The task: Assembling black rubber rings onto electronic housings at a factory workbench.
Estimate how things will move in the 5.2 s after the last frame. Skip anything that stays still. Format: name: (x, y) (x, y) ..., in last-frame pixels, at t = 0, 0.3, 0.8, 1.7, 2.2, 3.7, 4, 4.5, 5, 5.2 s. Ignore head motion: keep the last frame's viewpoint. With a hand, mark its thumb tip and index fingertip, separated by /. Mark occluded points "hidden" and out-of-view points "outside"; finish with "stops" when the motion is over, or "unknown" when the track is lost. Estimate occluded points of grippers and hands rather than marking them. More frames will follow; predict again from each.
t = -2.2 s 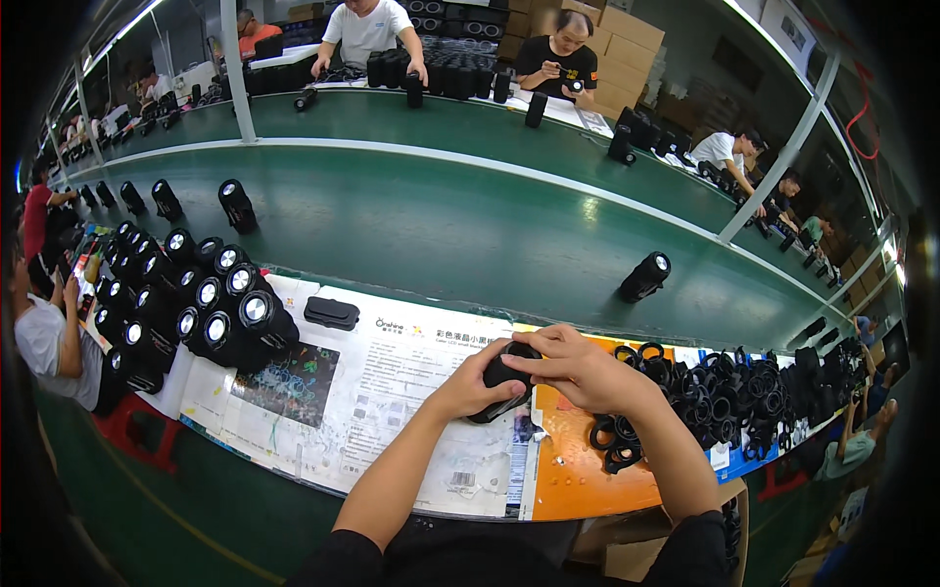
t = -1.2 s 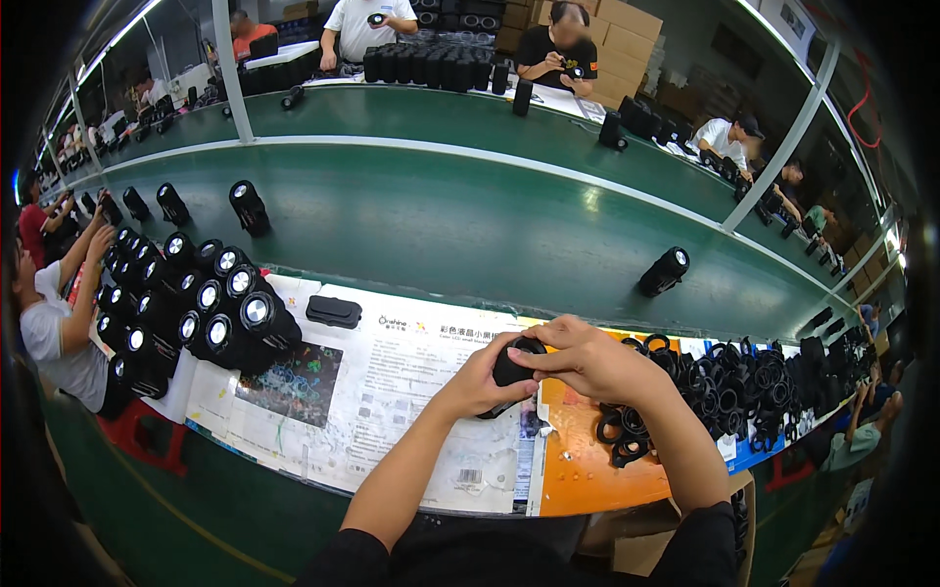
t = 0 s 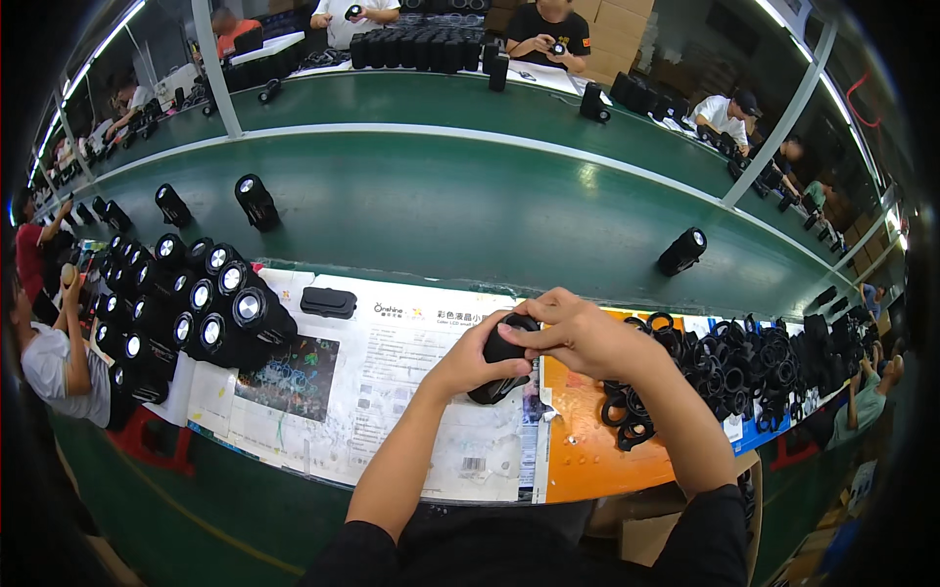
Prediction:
black cylindrical speaker housing: (502, 361) (509, 369) (503, 373) (538, 231) (629, 224) stops
black cylindrical speaker housing: (257, 203) (257, 203) (257, 203) (257, 203) (316, 193) (477, 343) (477, 347) (502, 343) (500, 358) (503, 359)
black rubber ring: (519, 327) (517, 347) (510, 342) hidden hidden hidden hidden hidden hidden hidden
black rubber ring: hidden hidden hidden hidden hidden hidden hidden hidden (600, 371) (560, 356)
left hand: (527, 364)/(524, 315) (531, 373)/(527, 335) (518, 350)/(515, 317) (347, 215)/(310, 199) (336, 201)/(298, 188) (446, 334)/(465, 315) (448, 330)/(469, 317) (479, 328)/(480, 309) (514, 367)/(505, 324) (518, 367)/(510, 326)
right hand: (540, 350)/(501, 336) (508, 309)/(498, 299) (510, 275)/(497, 272) (543, 227)/(554, 207) (514, 279)/(523, 236) (479, 400)/(483, 352) (478, 400)/(487, 351) (518, 375)/(520, 353) (601, 360)/(596, 357) (561, 363)/(554, 358)

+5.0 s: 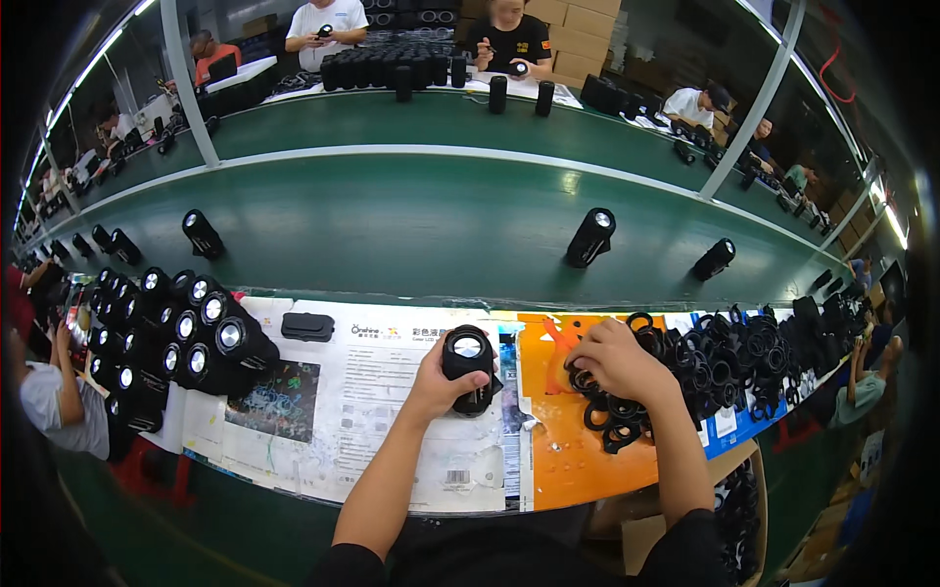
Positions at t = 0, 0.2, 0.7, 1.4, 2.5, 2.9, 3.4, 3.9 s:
black cylindrical speaker housing: (468, 371) (473, 371) (483, 372) (473, 377) (481, 386) (449, 364) (520, 227) (589, 246)
black cylindrical speaker housing: (203, 235) (203, 235) (203, 235) (203, 235) (203, 235) (203, 235) (203, 235) (273, 229)
black rubber ring: (582, 376) (540, 363) (537, 329) (495, 346) hidden hidden hidden hidden
left hand: (491, 378)/(480, 336) (495, 378)/(486, 338) (499, 373)/(495, 336) (505, 378)/(500, 334) (509, 386)/(502, 351) (409, 323)/(446, 314) (314, 223)/(272, 208) (294, 228)/(286, 208)
right hand: (582, 365)/(577, 362) (541, 371)/(534, 366) (544, 351)/(542, 338) (534, 364)/(479, 359) (460, 313)/(465, 313) (494, 361)/(482, 355) (520, 225)/(525, 201) (480, 270)/(486, 236)

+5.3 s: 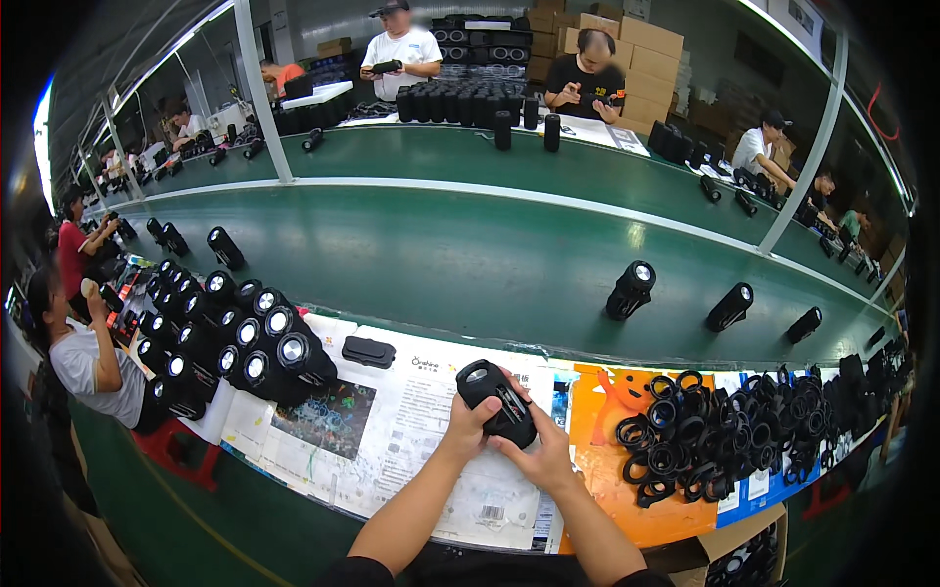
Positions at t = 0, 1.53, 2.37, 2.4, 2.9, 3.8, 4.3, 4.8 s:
black cylindrical speaker housing: (496, 404) (503, 412) (510, 423) (509, 423) (508, 423) (496, 412) (500, 416) (513, 400)
black rubber ring: hidden (598, 395) (533, 396) (533, 396) (528, 402) (491, 377) hidden hidden
left hand: (500, 399)/(506, 375) (505, 405)/(524, 373) (528, 426)/(534, 385) (529, 426)/(534, 384) (525, 422)/(535, 386) (473, 377)/(512, 365) (489, 383)/(492, 365) (484, 368)/(489, 359)
right hand: (492, 442)/(520, 400) (598, 413)/(600, 400) (542, 429)/(517, 397) (542, 429)/(517, 399) (550, 428)/(511, 405) (541, 369)/(526, 360) (503, 447)/(529, 395) (513, 431)/(541, 380)

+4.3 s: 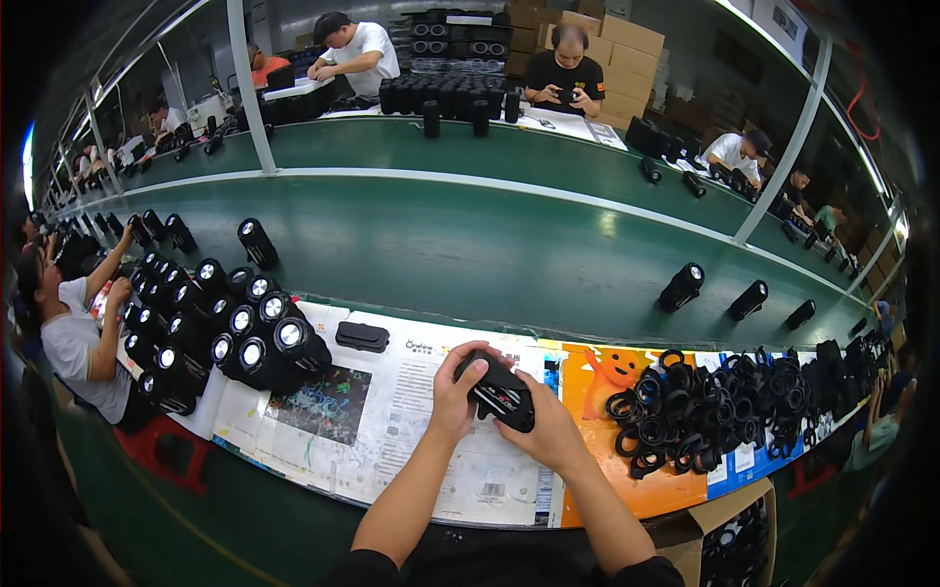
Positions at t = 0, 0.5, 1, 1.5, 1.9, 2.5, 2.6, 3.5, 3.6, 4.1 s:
black cylindrical speaker housing: (496, 392) (507, 377) (535, 267) (559, 267) stops
black cylindrical speaker housing: (258, 244) (258, 244) (258, 244) (279, 250) (381, 241) (542, 391) (543, 393) (525, 374) (526, 376) (541, 381)
left hand: (483, 360)/(484, 344) (476, 347)/(480, 339) (489, 366)/(485, 357) (259, 252)/(269, 225) (362, 278)/(375, 234) (515, 404)/(507, 350) (512, 405)/(513, 353) (501, 390)/(491, 355) (498, 391)/(491, 355) (500, 385)/(499, 355)
right hand: (498, 424)/(520, 372) (508, 407)/(531, 357) (562, 268)/(529, 251) (537, 349)/(515, 323) (501, 376)/(517, 324) (504, 440)/(525, 385) (512, 444)/(521, 394) (499, 432)/(516, 376) (501, 434)/(515, 379) (503, 433)/(526, 383)

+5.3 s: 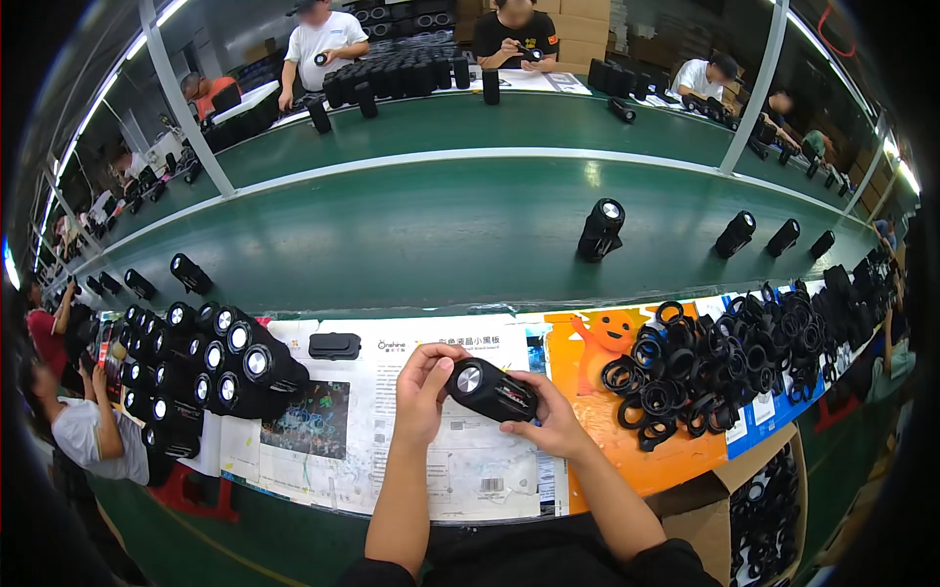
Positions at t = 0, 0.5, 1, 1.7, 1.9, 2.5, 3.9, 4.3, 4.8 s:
black cylindrical speaker housing: (493, 392) (487, 400) (486, 402) (494, 391) (493, 385) (488, 403) (509, 411) (505, 410) (499, 420)
black rubber ring: hidden hidden hidden hidden hidden (616, 379) (529, 379) (527, 379) (513, 391)
left hand: (446, 360)/(454, 355) (445, 360)/(454, 366) (457, 378)/(460, 369) (420, 350)/(456, 339) (477, 380)/(489, 338) (471, 377)/(503, 355) (538, 416)/(532, 372) (537, 413)/(532, 368) (522, 404)/(524, 371)
right hand: (501, 431)/(511, 373) (502, 436)/(503, 380) (503, 435)/(502, 380) (507, 429)/(511, 373) (502, 425)/(518, 373) (620, 364)/(627, 351) (544, 391)/(542, 383) (544, 404)/(535, 388) (534, 395)/(511, 376)

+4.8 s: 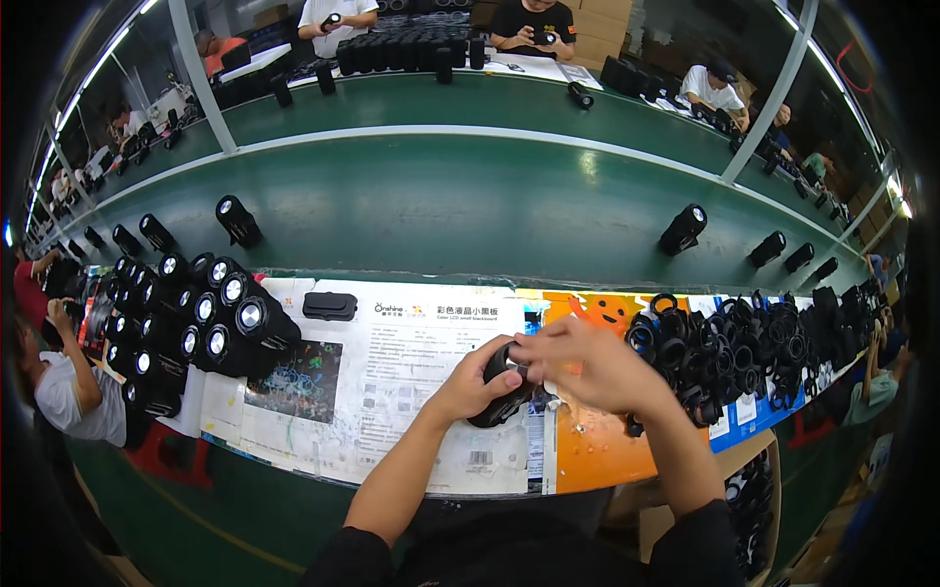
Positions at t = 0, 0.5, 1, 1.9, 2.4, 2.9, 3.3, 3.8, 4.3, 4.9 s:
black cylindrical speaker housing: (502, 386) (505, 386) (515, 404) (505, 401) (539, 197) (582, 181) stops
black cylindrical speaker housing: (238, 222) (238, 222) (238, 222) (238, 222) (238, 222) (279, 193) (481, 303) (482, 317) (484, 327) (518, 323)
left hand: (521, 374)/(523, 343) (516, 365)/(515, 335) (463, 366)/(493, 326) (421, 321)/(439, 339) (334, 238)/(300, 219) (322, 208)/(290, 198) (468, 300)/(453, 277) (442, 328)/(463, 297) (477, 347)/(487, 312) (461, 338)/(478, 310)
right hand: (536, 366)/(515, 344) (484, 310)/(483, 314) (524, 366)/(482, 374) (544, 337)/(519, 348) (548, 197)/(544, 175) (517, 271)/(519, 236) (483, 357)/(506, 301) (475, 385)/(496, 330) (478, 391)/(497, 333) (490, 388)/(497, 335)

